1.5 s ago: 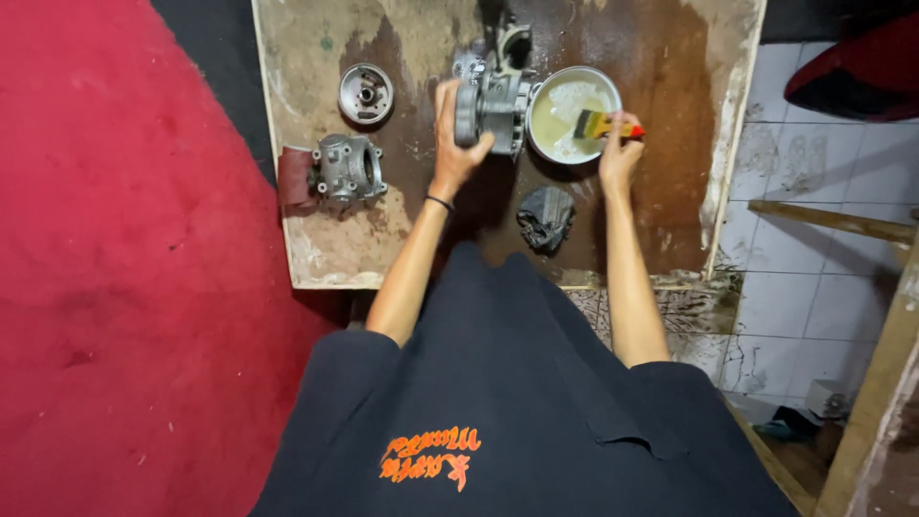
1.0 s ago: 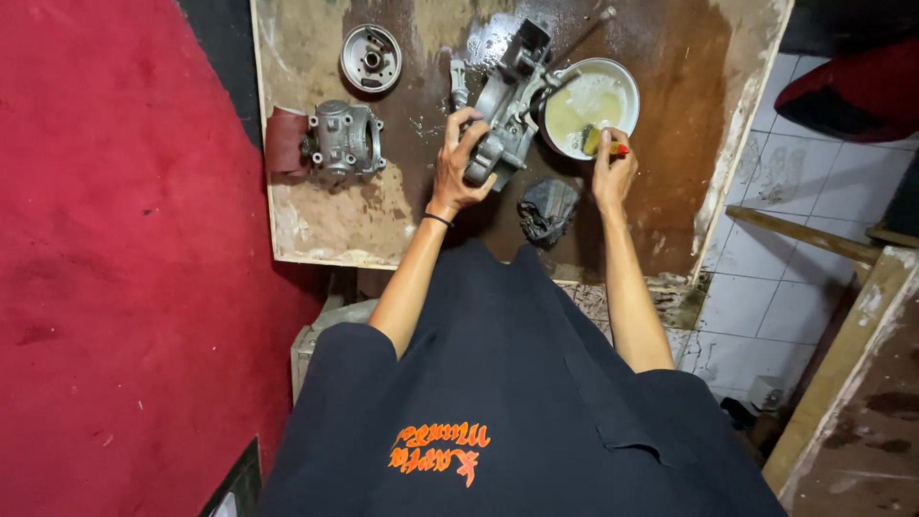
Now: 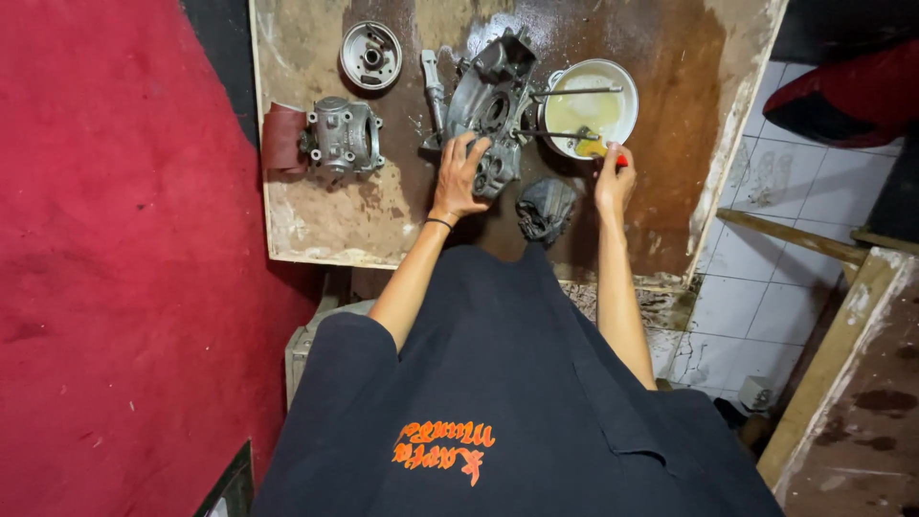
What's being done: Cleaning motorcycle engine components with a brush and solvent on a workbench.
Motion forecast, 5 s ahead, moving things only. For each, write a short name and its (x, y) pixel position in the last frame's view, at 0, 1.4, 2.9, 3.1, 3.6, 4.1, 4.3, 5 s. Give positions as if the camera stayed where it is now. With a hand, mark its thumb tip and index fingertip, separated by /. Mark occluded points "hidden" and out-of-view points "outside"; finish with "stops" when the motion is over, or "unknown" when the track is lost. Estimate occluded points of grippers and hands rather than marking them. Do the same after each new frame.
metal crankcase half with long studs: (488, 112) (481, 142) (498, 141) (504, 148) (500, 134) (498, 140) stops
yellow brush with red tip: (602, 151) (585, 130) (624, 149) (624, 149) (622, 152) (623, 133) (529, 126) (489, 122)
white solvent bowl: (590, 109) (586, 114) (621, 135) (631, 141) (622, 138) stops
left hand: (491, 203)/(487, 140) (411, 158)/(414, 155) (427, 158)/(439, 159) (429, 161)/(442, 165) (447, 161)/(433, 153) (449, 175)/(442, 184) (465, 155)/(431, 125) (488, 172)/(452, 120)
right hand: (613, 145)/(605, 144) (602, 135)/(619, 131) (654, 155)/(649, 169) (661, 163)/(654, 175) (626, 161)/(647, 166) (640, 140)/(646, 153) (540, 142)/(550, 131) (490, 121)/(495, 114)

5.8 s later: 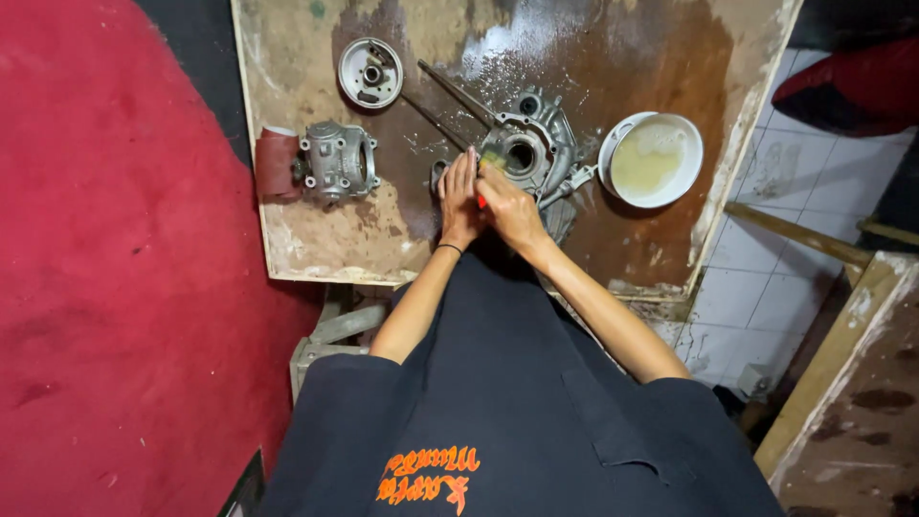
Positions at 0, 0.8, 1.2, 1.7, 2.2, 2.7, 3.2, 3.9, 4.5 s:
yellow brush with red tip: (488, 177) (526, 169) (498, 198) (487, 169) (514, 140) (516, 135) (508, 139) (520, 158) (505, 195)
left hand: (493, 196)/(470, 153) (510, 200)/(472, 151) (486, 184)/(467, 147) (496, 175)/(473, 134) (528, 147)/(528, 116) (521, 139)/(529, 111) (515, 144)/(524, 105) (504, 164)/(518, 109) (489, 194)/(462, 144)
right hand: (491, 194)/(487, 183) (527, 180)/(525, 176) (501, 206)/(500, 205) (482, 189)/(475, 176) (471, 200)/(495, 153) (475, 204)/(478, 184) (466, 208)/(472, 194) (510, 157)/(522, 139) (505, 187)/(506, 179)

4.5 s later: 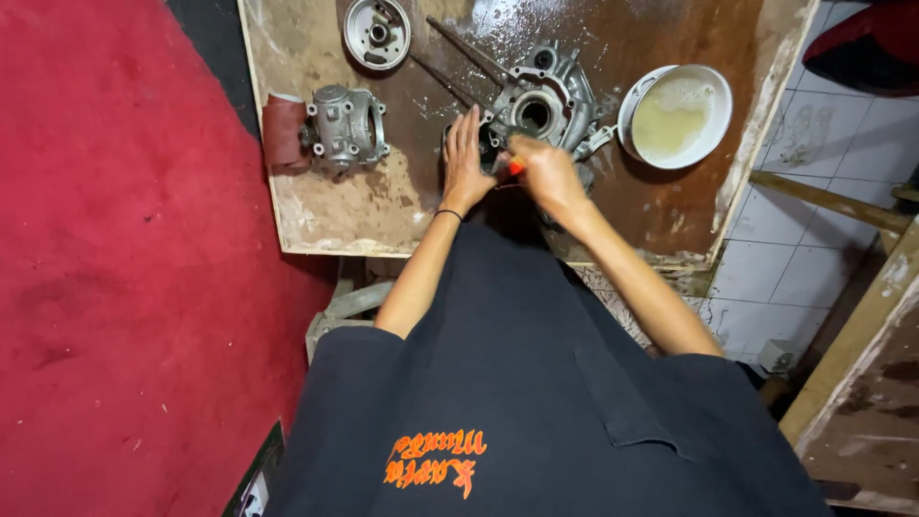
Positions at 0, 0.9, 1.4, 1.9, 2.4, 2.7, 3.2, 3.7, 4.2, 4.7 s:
yellow brush with red tip: (514, 159) (501, 115) (508, 116) (600, 26) (629, 76) (589, 54) (580, 142) (597, 148) (618, 146) (606, 183)
left hand: (499, 161)/(470, 107) (502, 170)/(472, 111) (502, 173)/(471, 110) (506, 167)/(471, 110) (505, 168)/(474, 110) (506, 167)/(475, 109) (507, 165)/(471, 109) (499, 155)/(512, 132) (501, 155)/(510, 133) (529, 198)/(533, 134)
right hand: (514, 151)/(515, 143) (504, 119)/(494, 112) (513, 122)/(505, 109) (586, 9)/(580, 24) (624, 55)/(622, 71) (579, 38)/(582, 50) (570, 136)/(575, 130) (609, 144)/(599, 142) (631, 134)/(616, 136) (614, 174)/(601, 178)

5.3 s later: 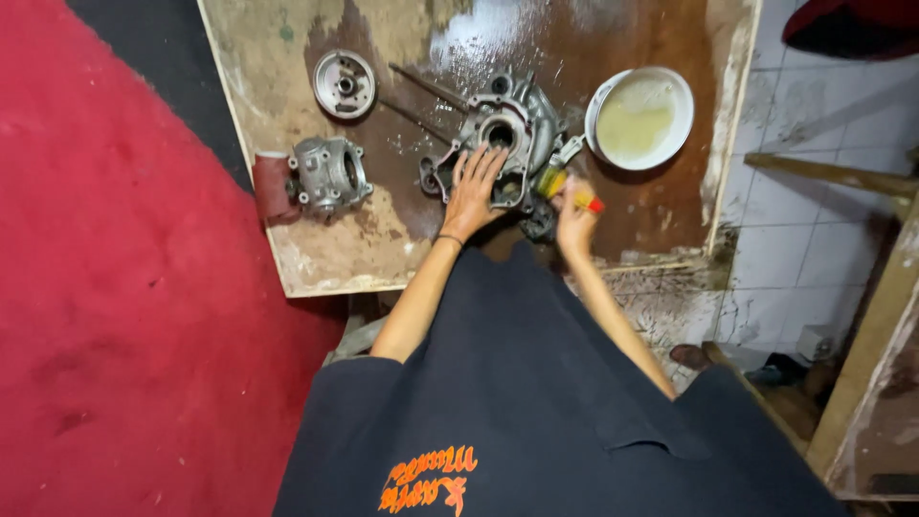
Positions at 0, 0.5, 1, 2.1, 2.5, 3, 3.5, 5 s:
yellow brush with red tip: (569, 191) (677, 102) (673, 135) (588, 90) (604, 71) (505, 81) (511, 140) (483, 167)
left hand: (506, 210)/(504, 147) (486, 213)/(468, 172) (490, 215)/(464, 171) (510, 158)/(496, 120) (507, 153)/(497, 120) (510, 154)/(498, 125) (450, 177)/(439, 161) (460, 185)/(451, 154)
right hand: (577, 178)/(572, 179) (675, 84)/(672, 94) (666, 120)/(671, 131) (582, 70)/(580, 91) (586, 59)/(594, 69) (490, 73)/(508, 80) (497, 141)/(512, 142) (480, 159)/(480, 169)

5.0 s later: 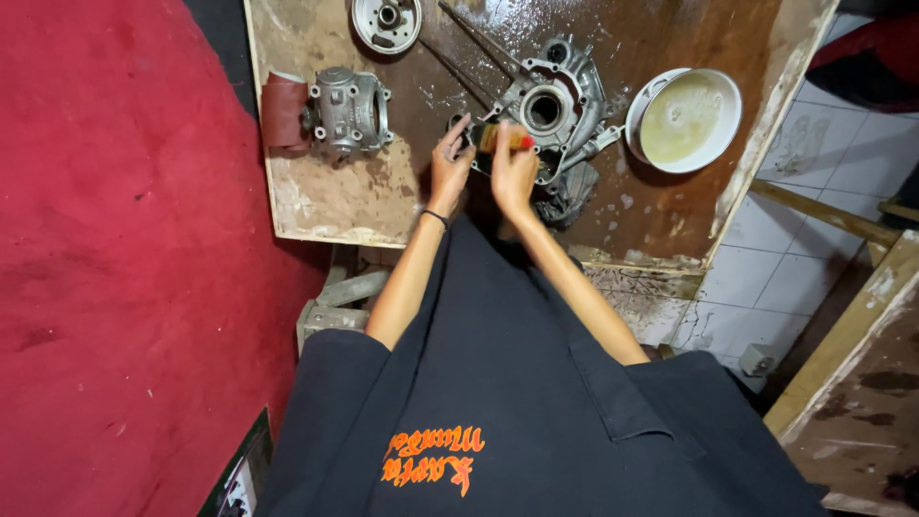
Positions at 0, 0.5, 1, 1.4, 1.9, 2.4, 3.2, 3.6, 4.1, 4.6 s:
yellow brush with red tip: (504, 138) (521, 146) (506, 151) (504, 142) (499, 144) (500, 138) (495, 126) (485, 120) (592, 102) (711, 127)
left hand: (471, 153)/(469, 116) (472, 137)/(478, 105) (472, 133)/(479, 111) (473, 126)/(479, 113) (473, 128)/(482, 116) (474, 127)/(484, 115) (474, 144)/(471, 123) (473, 152)/(471, 130) (463, 154)/(458, 138) (463, 151)/(454, 140)
right hand: (504, 129)/(499, 140) (525, 141)/(516, 133) (515, 149)/(504, 138) (517, 140)/(503, 130) (506, 141)/(500, 128) (509, 136)/(500, 126) (479, 115)/(503, 133) (469, 107)/(499, 123) (597, 86)/(592, 89) (710, 115)/(716, 114)

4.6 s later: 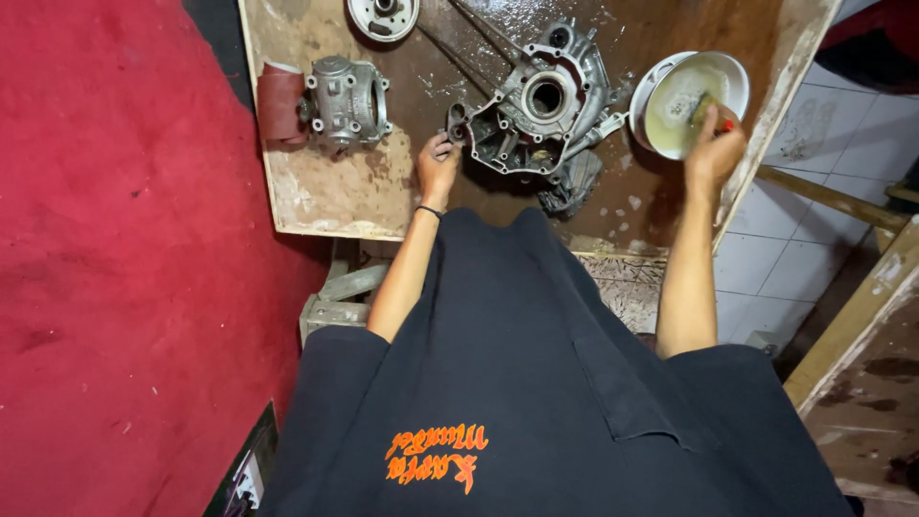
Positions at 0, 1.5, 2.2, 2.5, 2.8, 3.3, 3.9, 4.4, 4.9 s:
yellow brush with red tip: (712, 116) (495, 148) (500, 142) (493, 116) (495, 122) (555, 154) (547, 131) (521, 152) (519, 162)
left hand: (460, 144)/(450, 132) (478, 151)/(474, 139) (477, 154)/(477, 143) (475, 156)/(477, 142) (474, 156)/(476, 140) (478, 153)/(476, 145) stops
right hand: (711, 104)/(718, 103) (480, 147)/(498, 141) (492, 131)/(505, 137) (485, 114)/(503, 125) (488, 130)/(495, 125) (551, 165)/(542, 152) (533, 146)/(533, 141) (522, 162)/(510, 156) (519, 172)/(510, 164)

